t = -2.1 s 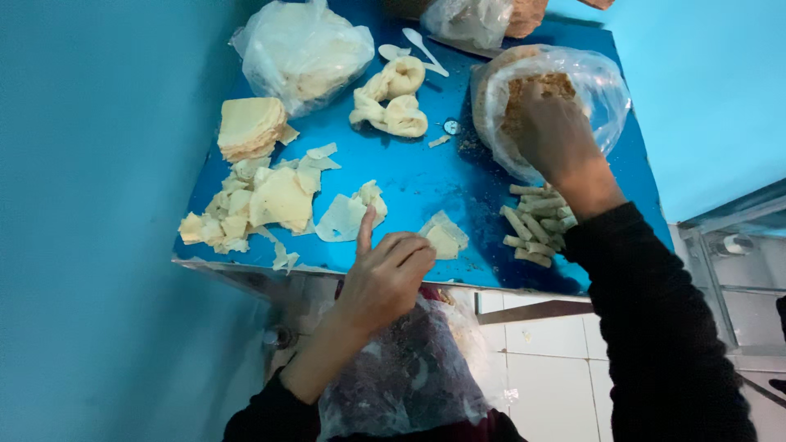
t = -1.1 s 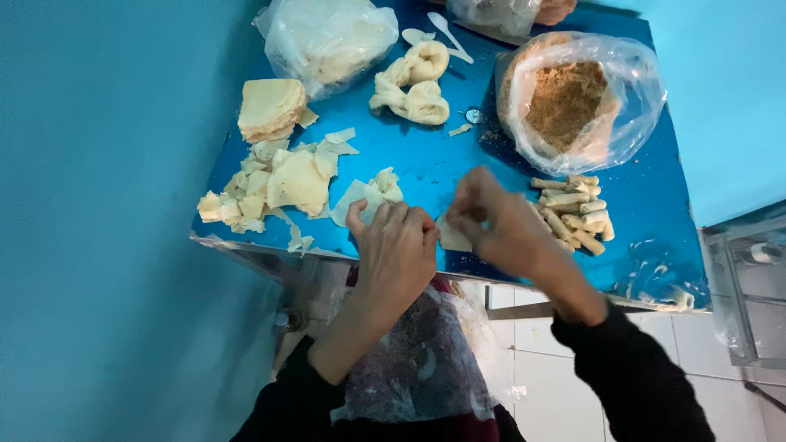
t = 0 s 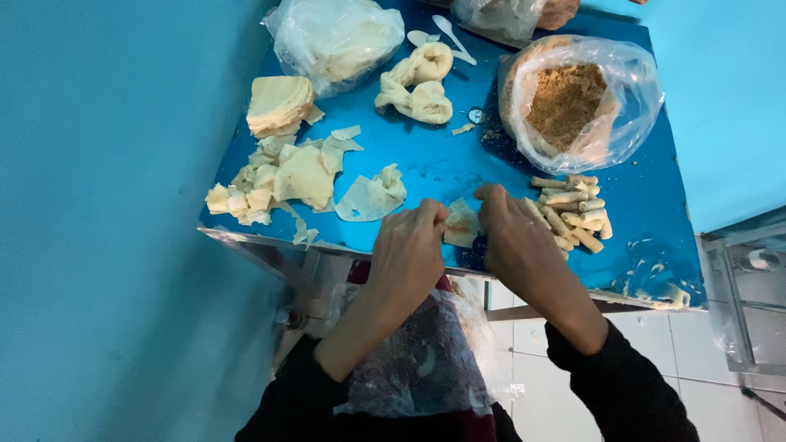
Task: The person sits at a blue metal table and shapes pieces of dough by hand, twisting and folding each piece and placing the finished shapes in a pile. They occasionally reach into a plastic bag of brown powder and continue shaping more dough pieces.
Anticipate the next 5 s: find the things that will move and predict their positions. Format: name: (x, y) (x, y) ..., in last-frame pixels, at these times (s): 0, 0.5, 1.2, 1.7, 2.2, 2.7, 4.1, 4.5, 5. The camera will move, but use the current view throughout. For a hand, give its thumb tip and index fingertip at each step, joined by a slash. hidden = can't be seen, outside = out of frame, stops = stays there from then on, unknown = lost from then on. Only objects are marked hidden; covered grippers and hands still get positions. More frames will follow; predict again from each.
thin pastry wrapper with a hole: (362, 200) (362, 200) (362, 200) (362, 200) (362, 200) (362, 200) (392, 189) (447, 221) (452, 231)
left hand: (445, 226)/(442, 218) (444, 241)/(456, 231) (443, 214)/(447, 218) (442, 222)/(447, 221) (445, 222)/(444, 212) (440, 233)/(443, 231) (378, 183)/(379, 188) (421, 201)/(442, 208) (434, 246)/(427, 231)
right hand: (495, 228)/(483, 197) (478, 222)/(477, 196) (466, 220)/(463, 180) (469, 226)/(471, 205) (475, 225)/(475, 191) (476, 231)/(472, 190) (586, 234)/(583, 194) (464, 230)/(487, 177) (467, 197)/(468, 149)

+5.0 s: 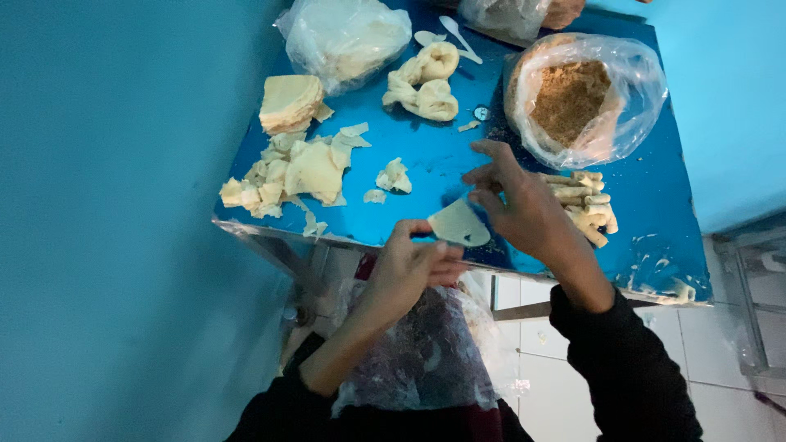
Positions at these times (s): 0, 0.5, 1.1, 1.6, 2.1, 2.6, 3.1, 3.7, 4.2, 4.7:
small pastry scrap: (354, 130) (354, 130) (354, 130) (354, 130) (354, 130) (354, 130) (354, 130) (354, 130) (352, 121) (460, 234)
left hand: (442, 240)/(435, 226) (442, 275)/(448, 241) (443, 280)/(449, 254) (442, 257)/(457, 235) (435, 257)/(453, 237) (445, 274)/(457, 245) (437, 260)/(457, 238) (439, 254)/(451, 236) (442, 258)/(447, 243) (427, 249)/(442, 233)
right hand: (475, 191)/(476, 143) (709, 343)/(678, 301) (681, 354)/(660, 301) (539, 255)/(500, 225) (512, 214)/(490, 190) (714, 322)/(686, 270) (589, 264)/(554, 236) (513, 207)/(486, 191) (365, 114)/(342, 80) (471, 223)/(458, 179)

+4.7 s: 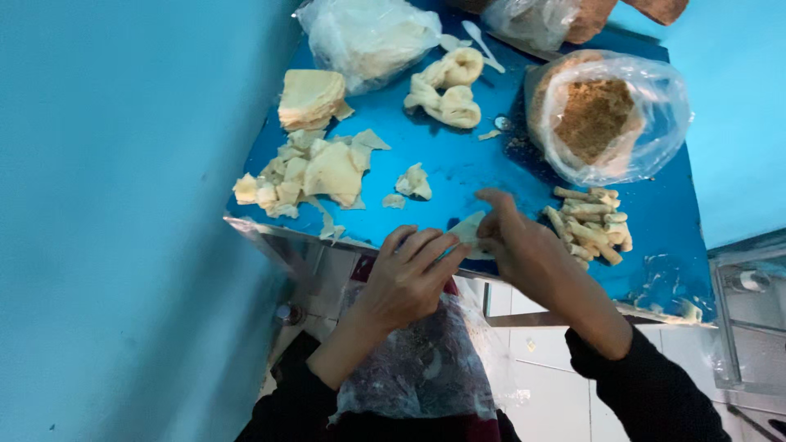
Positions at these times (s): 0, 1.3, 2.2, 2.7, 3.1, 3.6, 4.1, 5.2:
thin pastry wrapper with a hole: (469, 233) (469, 233) (469, 233) (485, 242) (485, 242) (490, 244) (489, 244) (462, 245)
left hand: (445, 262)/(462, 247) (445, 272)/(470, 256) (442, 243)/(440, 231) (471, 250)/(469, 246) (474, 248)/(468, 249) (488, 254)/(482, 248) (485, 250)/(478, 242) (447, 240)/(441, 241)
right hand: (491, 239)/(482, 194) (612, 138)/(628, 115) (581, 121)/(619, 69) (552, 200)/(573, 171) (557, 212)/(579, 188) (553, 215)/(571, 187) (540, 218)/(556, 197) (470, 243)/(480, 226)

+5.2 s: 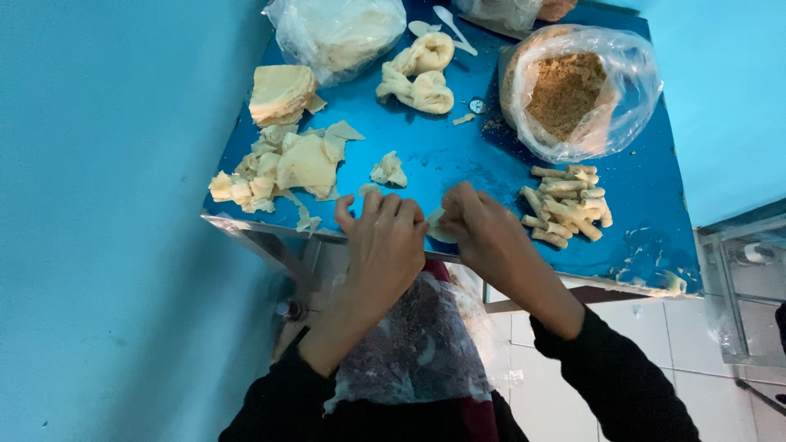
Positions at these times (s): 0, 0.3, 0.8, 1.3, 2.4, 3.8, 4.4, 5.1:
thin pastry wrapper with a hole: (441, 226) (445, 222) (455, 222) (453, 219) (453, 210) (452, 217) (441, 208) hidden
large bunch of pastry rolls: (566, 204) (566, 204) (566, 204) (566, 204) (566, 204) (566, 204) (566, 204) (595, 209)
left hand: (424, 222)/(418, 223) (430, 221)/(422, 222) (432, 229)/(435, 223) (426, 243)/(442, 232) (438, 225)/(438, 225) (433, 230)/(435, 227) (435, 219)/(426, 176) (557, 262)/(527, 182)
right hand: (447, 224)/(455, 206) (464, 227)/(463, 210) (488, 234)/(487, 208) (475, 230)/(479, 201) (467, 232)/(471, 196) (466, 229)/(471, 202) (461, 216)/(455, 175) (620, 184)/(626, 166)

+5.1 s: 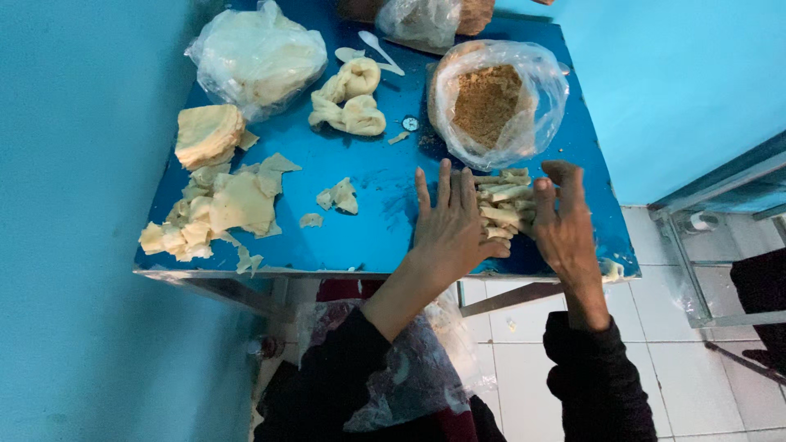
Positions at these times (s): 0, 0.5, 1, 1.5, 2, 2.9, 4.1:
large bunch of pastry rolls: (506, 206) (506, 205) (517, 192) (477, 180) (376, 284) (376, 233) (395, 258)
small handful of pastry rolls: hidden hidden hidden hidden (495, 216) (495, 216) (480, 199)
left hand: (505, 257)/(466, 185) (507, 241)/(488, 175) (510, 222)/(508, 167) (453, 183)/(465, 143) (427, 215)/(419, 217) (339, 241)/(364, 211) (345, 249)/(368, 226)
right hand: (544, 177)/(548, 160) (510, 180)/(514, 165) (534, 167)/(522, 167) (495, 154)/(483, 156) (342, 294)/(359, 257) (376, 224)/(393, 180) (483, 214)/(487, 200)

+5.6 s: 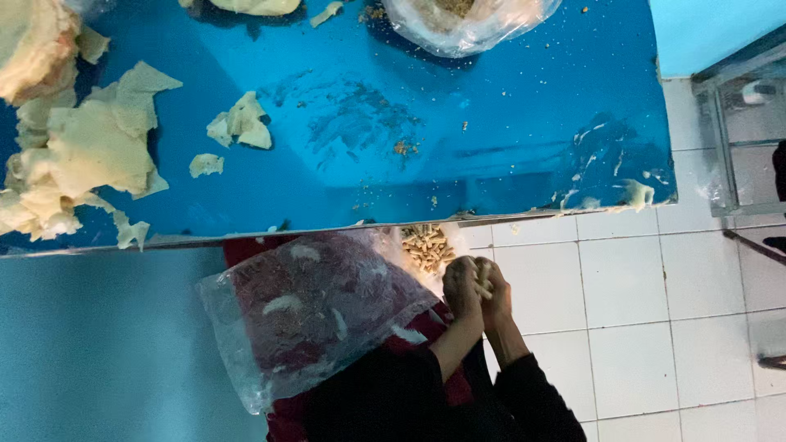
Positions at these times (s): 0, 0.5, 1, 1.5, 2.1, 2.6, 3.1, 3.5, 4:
triangular pastry wrapper: (96, 147) (96, 147) (96, 147) (96, 147) (115, 94) (266, 231) (337, 249) (366, 245) (387, 244)
left hand: (466, 242)/(473, 255) (454, 405)/(481, 385) (291, 332)/(276, 313) (262, 302)/(238, 281) (240, 277)/(225, 261) (240, 244)/(243, 214) (318, 266)/(328, 268) (301, 262)/(308, 251) (388, 243)/(369, 207)
right hand: (488, 252)/(474, 242) (514, 290)/(503, 279) (483, 273)/(490, 251) (455, 248)/(442, 218) (138, 102)/(128, 91) (291, 214)/(281, 213) (353, 260)/(354, 234) (427, 40)/(411, 27) (401, 263)/(389, 239)

